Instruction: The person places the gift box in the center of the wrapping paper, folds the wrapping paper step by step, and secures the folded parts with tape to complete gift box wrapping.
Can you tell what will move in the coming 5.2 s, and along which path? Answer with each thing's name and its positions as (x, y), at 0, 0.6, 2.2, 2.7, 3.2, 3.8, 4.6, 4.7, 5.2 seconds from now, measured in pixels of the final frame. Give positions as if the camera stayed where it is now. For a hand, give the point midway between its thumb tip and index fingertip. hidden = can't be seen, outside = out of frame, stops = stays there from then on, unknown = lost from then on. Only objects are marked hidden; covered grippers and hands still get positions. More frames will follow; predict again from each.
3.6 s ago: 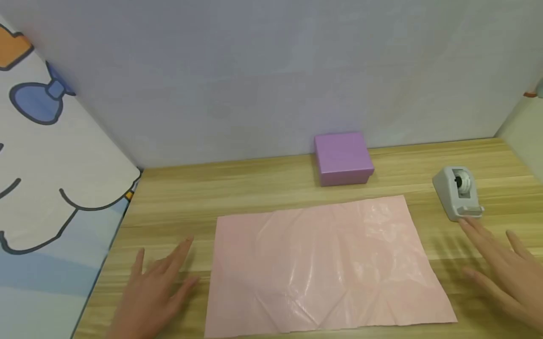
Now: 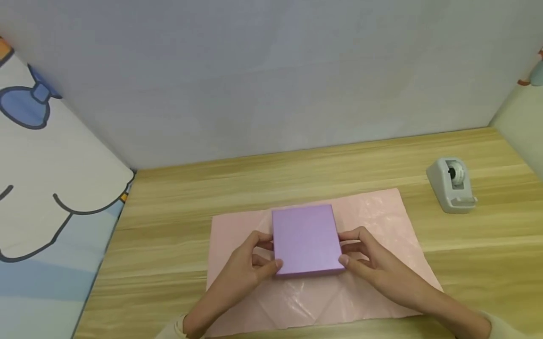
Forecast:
purple gift box: (307, 241) (309, 236) (311, 209) (310, 208) (311, 209) (308, 210) (288, 213) (286, 210) (285, 207)
pink wrapping paper: (316, 261) (319, 250) hidden hidden (308, 224) (305, 227) (304, 222) stops
left hand: (277, 245) (280, 242) (301, 221) (301, 222) (301, 221) (301, 222) (285, 200) (290, 205) (293, 213)

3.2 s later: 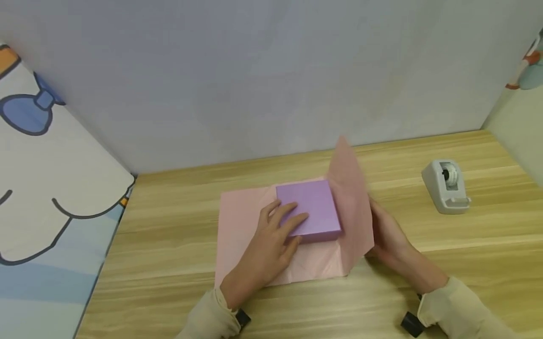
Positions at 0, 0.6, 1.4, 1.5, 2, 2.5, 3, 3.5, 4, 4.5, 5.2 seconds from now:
purple gift box: (308, 211) (305, 212) (285, 215) (284, 212) (283, 209) (282, 209) (284, 207) (284, 212) stops
left hand: (298, 222) (299, 224) (282, 202) (287, 207) (291, 214) (290, 216) (292, 215) (276, 210) (225, 219) (229, 217) (237, 212)
right hand: (349, 195) (326, 193) (310, 203) (311, 204) (321, 196) (318, 180) (323, 197) stops

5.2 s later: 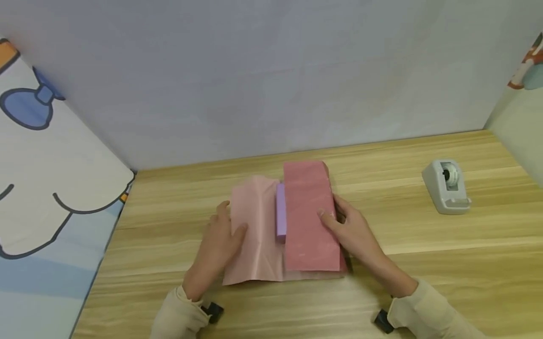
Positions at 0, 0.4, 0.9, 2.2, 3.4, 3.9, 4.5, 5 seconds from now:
pink wrapping paper: (295, 223) (296, 223) (298, 222) (298, 221) (307, 224) (308, 223) (307, 223) hidden
left hand: (235, 210) (243, 207) (257, 204) (261, 190) (299, 220) (308, 208) (311, 208) unknown

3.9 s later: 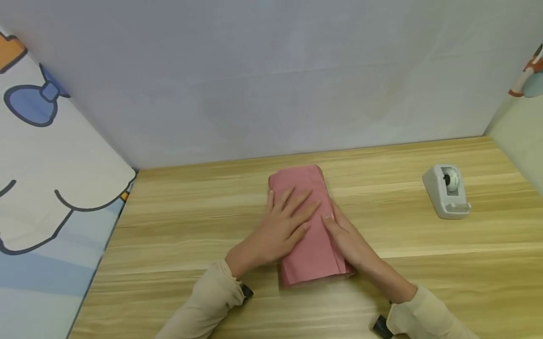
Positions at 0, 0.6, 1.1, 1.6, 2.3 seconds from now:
right hand: (320, 200) (325, 208) (382, 197) (446, 189) (448, 198)

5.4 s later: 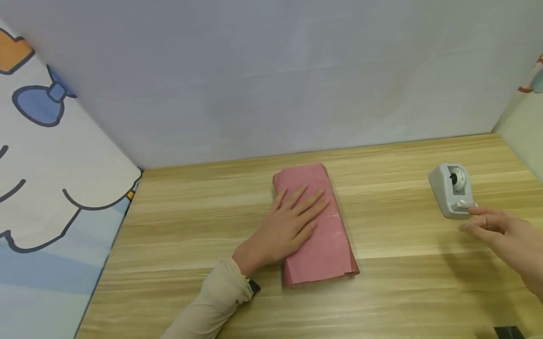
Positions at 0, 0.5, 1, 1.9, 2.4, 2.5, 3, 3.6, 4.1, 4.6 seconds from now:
piece of clear tape: (461, 227) (378, 216) (334, 206) (328, 203) (324, 211) (323, 212) (324, 213) (324, 213) stops
right hand: (446, 225) (374, 219) (328, 207) (325, 203) (320, 210) (319, 210) (319, 214) (319, 215) (325, 208) (324, 209)

